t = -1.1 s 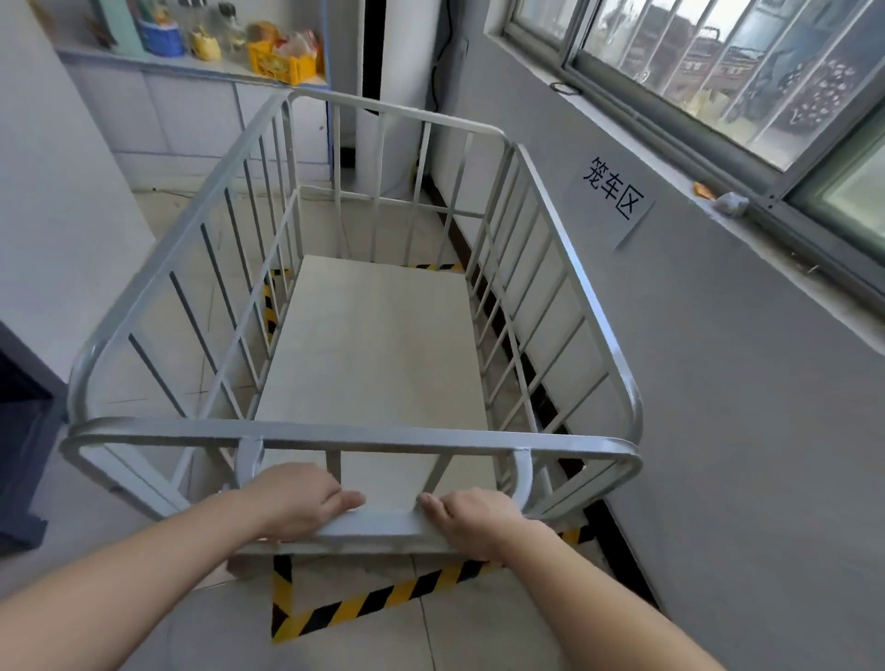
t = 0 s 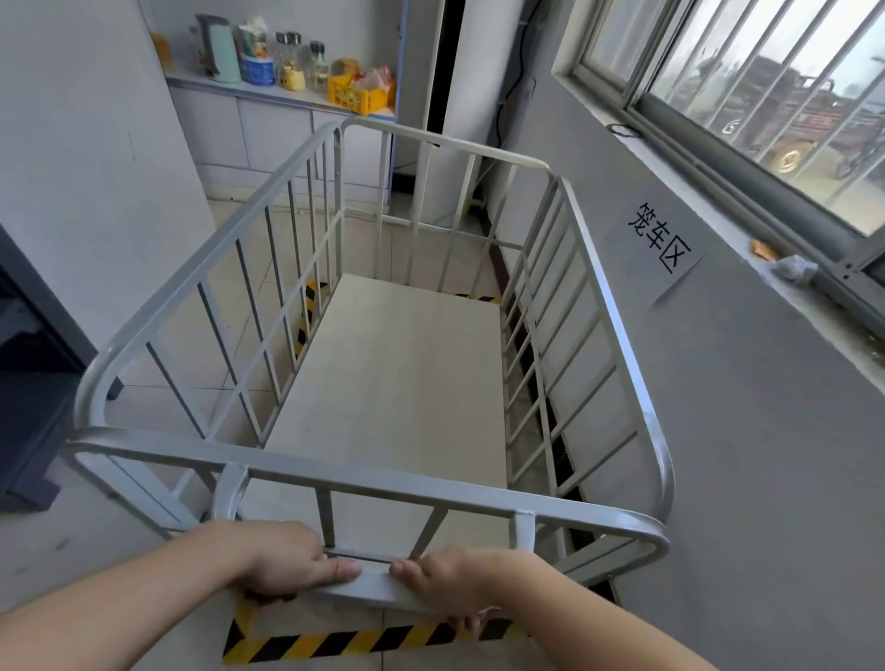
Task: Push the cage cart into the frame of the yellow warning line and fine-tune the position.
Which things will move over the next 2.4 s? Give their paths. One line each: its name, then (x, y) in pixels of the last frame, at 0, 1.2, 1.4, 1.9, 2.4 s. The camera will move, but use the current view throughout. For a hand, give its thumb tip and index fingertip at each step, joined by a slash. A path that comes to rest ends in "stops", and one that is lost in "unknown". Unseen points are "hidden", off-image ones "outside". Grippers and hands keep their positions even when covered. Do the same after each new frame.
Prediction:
gray metal cage cart: (394, 380) (522, 361) (522, 363) (511, 360) (528, 355)
left hand: (368, 560)/(297, 586) (551, 525)/(498, 563) (550, 526)/(495, 567) (543, 515)/(499, 521) (549, 435)/(505, 444)
right hand: (390, 566)/(424, 585) (568, 524)/(551, 525) (563, 524)/(559, 532) (571, 519)/(582, 524) (588, 441)/(601, 449)

